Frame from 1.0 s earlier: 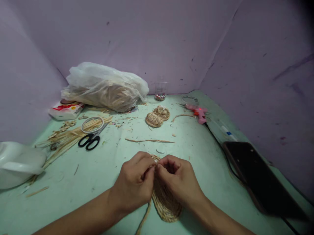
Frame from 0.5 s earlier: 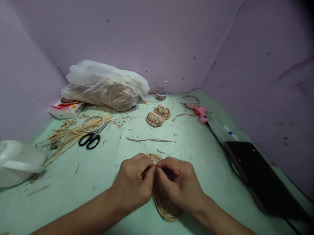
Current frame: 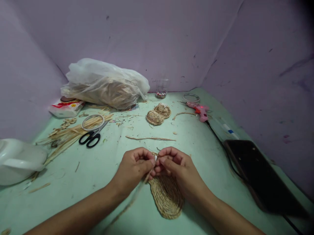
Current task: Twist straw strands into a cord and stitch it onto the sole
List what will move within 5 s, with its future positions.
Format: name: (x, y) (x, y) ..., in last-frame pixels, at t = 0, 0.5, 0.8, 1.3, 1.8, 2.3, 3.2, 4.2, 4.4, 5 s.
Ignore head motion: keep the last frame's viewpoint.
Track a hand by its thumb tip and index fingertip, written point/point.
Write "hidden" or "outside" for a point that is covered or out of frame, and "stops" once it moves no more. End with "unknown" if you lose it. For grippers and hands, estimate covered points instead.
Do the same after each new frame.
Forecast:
twisted straw cord: (131, 202) hidden hidden hidden hidden hidden hidden hidden (140, 196) (165, 188)
left hand: (157, 164)/(154, 162) (158, 163)/(153, 161) (158, 162)/(156, 160) (153, 164)/(160, 164) (152, 164)/(156, 166) (153, 166)/(157, 170) (152, 166)/(157, 169) (154, 162)/(153, 165) (157, 162)/(154, 164) (149, 163)/(153, 161)
right hand: (159, 158)/(161, 158) (153, 162)/(157, 168) (155, 163)/(155, 169) (156, 162)/(154, 166) (157, 165)/(150, 163) (158, 167)/(151, 171) (158, 166)/(151, 168) (161, 164)/(160, 168) (161, 163)/(159, 166) (163, 160)/(162, 163)

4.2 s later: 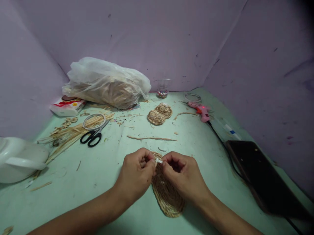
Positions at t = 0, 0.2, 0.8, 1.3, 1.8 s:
twisted straw cord: hidden (142, 196) (167, 189) (168, 195) (134, 199)
small white strip: (158, 161) (160, 160) (160, 158) (161, 155) (169, 153)
left hand: (156, 162)/(154, 165) (159, 162)/(156, 164) (151, 163)/(155, 161) (166, 164)/(162, 166) (162, 170)/(156, 176)
right hand: (163, 164)/(161, 168) (163, 163)/(161, 166) (165, 160)/(164, 163) (164, 157)/(165, 161) (176, 148)/(172, 149)

